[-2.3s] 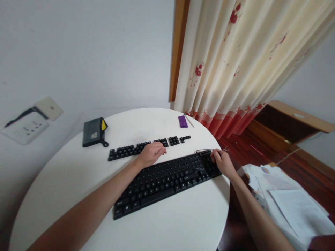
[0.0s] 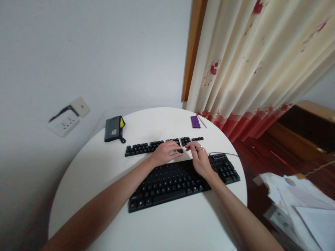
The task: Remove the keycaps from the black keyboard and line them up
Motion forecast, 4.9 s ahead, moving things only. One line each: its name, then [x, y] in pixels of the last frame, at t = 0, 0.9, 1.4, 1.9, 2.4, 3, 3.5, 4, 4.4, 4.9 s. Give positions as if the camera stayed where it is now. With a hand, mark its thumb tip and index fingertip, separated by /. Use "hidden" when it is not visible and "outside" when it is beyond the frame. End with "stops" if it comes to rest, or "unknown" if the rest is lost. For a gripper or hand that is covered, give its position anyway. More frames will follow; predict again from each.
wire keycap puller: [196, 149] [205, 139] [204, 138] [202, 138] [206, 137] [242, 149] [239, 156] [231, 158] [239, 156] [227, 150]
small black keycap: [181, 151] [202, 144] [200, 142] [199, 142] stops
left hand: [181, 155]/[183, 151] [178, 149]/[179, 153] [177, 149]/[179, 154] [178, 149]/[179, 154] [178, 149]/[179, 154] [178, 148]/[178, 153] [177, 148]/[178, 153] [178, 148]/[178, 153] [178, 148]/[178, 153] [179, 150]/[181, 151]
right hand: [192, 146]/[185, 147] [201, 145]/[201, 143] [202, 145]/[203, 143] [200, 144]/[200, 142] [203, 140]/[203, 140] [238, 145]/[233, 152] [232, 152]/[230, 159] [227, 155]/[225, 160] [233, 151]/[230, 160] [221, 145]/[217, 151]

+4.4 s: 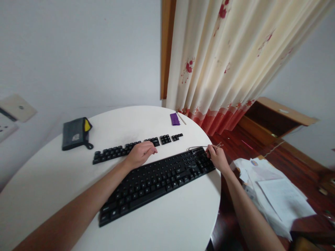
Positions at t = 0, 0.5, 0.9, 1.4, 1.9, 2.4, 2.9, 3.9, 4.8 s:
wire keycap puller: [213, 149] [202, 145] [172, 144] [172, 147] [171, 148] [175, 145] [187, 137] [183, 135] [212, 154]
small black keycap: hidden [188, 149] [159, 148] [158, 151] [158, 150] [168, 146] [183, 142] [180, 139] [179, 139]
left hand: [155, 148]/[156, 154] [157, 150]/[159, 151] [160, 155]/[160, 147] [159, 154]/[161, 150] [160, 155]/[160, 150] [158, 153]/[159, 153] [155, 150]/[157, 155] stops
right hand: [208, 145]/[206, 153] [197, 140]/[194, 147] [165, 142]/[163, 146] [165, 144]/[162, 148] [168, 146]/[163, 148] [170, 147]/[169, 147] [185, 143]/[184, 141] [182, 141]/[183, 140] [207, 157]/[209, 160]

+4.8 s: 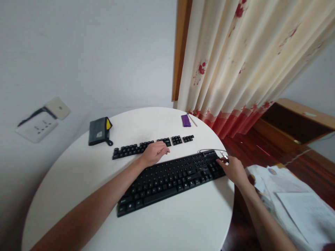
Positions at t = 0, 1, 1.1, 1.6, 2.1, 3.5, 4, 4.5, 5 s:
wire keycap puller: [225, 158] [210, 140] [204, 137] [197, 138] [196, 138] [199, 137] [197, 137] [197, 137] [200, 133]
long black keycap: hidden [206, 138] [201, 137] [195, 140] [194, 140] [195, 140] stops
right hand: [219, 160]/[221, 163] [206, 140]/[207, 141] [201, 139]/[202, 140] [196, 141]/[198, 143] [195, 142]/[197, 143] [195, 143]/[198, 141] [197, 145]/[196, 143] [197, 144]/[196, 142] [199, 140]/[198, 137]

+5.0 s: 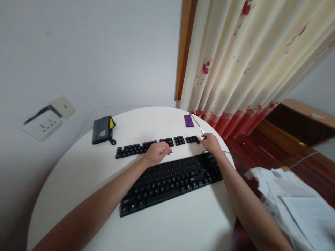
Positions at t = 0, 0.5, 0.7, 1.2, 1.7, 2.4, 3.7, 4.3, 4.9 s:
wire keycap puller: [203, 133] [186, 140] [180, 143] [148, 170] [147, 178] stops
wide black keycap: hidden hidden hidden hidden hidden [122, 195] [115, 165] stops
left hand: [170, 149]/[171, 155] [165, 143]/[168, 149] [150, 152]/[153, 156] [130, 197]/[132, 191] [132, 201]/[135, 195] [128, 195]/[133, 194] [119, 168]/[111, 164] [117, 167]/[120, 163] [120, 167]/[112, 159]
right hand: [201, 140]/[201, 137] [182, 139]/[178, 141] [176, 144]/[170, 147] [144, 165]/[139, 173] [146, 171]/[145, 178] stops

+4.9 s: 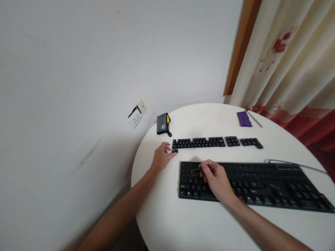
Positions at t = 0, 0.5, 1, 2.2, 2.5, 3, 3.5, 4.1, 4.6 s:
wire keycap puller: [202, 170] [202, 170] [202, 170] [195, 169] [202, 163] [214, 157] [213, 157] [212, 160] [211, 160]
small black keycap: hidden hidden hidden hidden [192, 176] [200, 162] [202, 168] [180, 152] [179, 150]
left hand: [175, 154]/[170, 146] [176, 153]/[170, 145] [175, 153]/[170, 145] [173, 151]/[175, 150] [182, 159]/[183, 159] [202, 165]/[204, 160] [202, 169]/[202, 166] [181, 155]/[180, 150] [179, 152]/[177, 143]
right hand: [201, 163]/[199, 169] [201, 163]/[199, 169] [201, 163]/[199, 169] [191, 172]/[192, 178] [197, 162]/[196, 171] [210, 156]/[206, 161] [208, 157]/[207, 166] [207, 158]/[204, 166] [207, 159]/[204, 166]

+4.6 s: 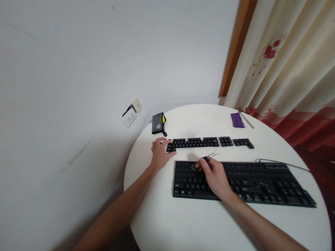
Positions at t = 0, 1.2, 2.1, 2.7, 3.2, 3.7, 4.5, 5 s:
wire keycap puller: [205, 160] [188, 173] [201, 161] [205, 158] stops
small black keycap: hidden hidden [192, 172] [195, 166] [195, 169] [177, 151] stops
left hand: [174, 152]/[172, 143] [178, 151]/[181, 147] [184, 157]/[187, 157] [196, 169]/[197, 165] [196, 170]/[196, 166] [178, 153]/[178, 150] [177, 151]/[177, 141] [172, 152]/[172, 140]
right hand: [201, 158]/[198, 166] [187, 177]/[186, 180] [198, 160]/[194, 167] [201, 158]/[199, 165] stops

